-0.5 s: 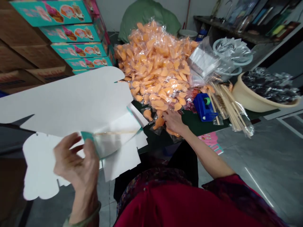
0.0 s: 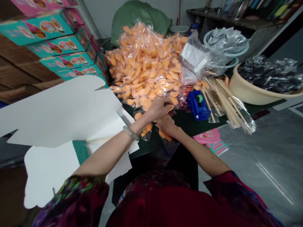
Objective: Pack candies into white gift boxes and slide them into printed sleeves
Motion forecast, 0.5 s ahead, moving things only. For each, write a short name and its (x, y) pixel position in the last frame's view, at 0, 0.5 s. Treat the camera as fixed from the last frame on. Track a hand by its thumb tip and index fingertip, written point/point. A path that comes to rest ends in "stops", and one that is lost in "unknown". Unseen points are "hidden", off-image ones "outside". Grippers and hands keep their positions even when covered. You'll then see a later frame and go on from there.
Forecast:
wrapped orange candy: (165, 135) (167, 141)
right hand: (156, 125)/(152, 119) (167, 147)/(168, 128)

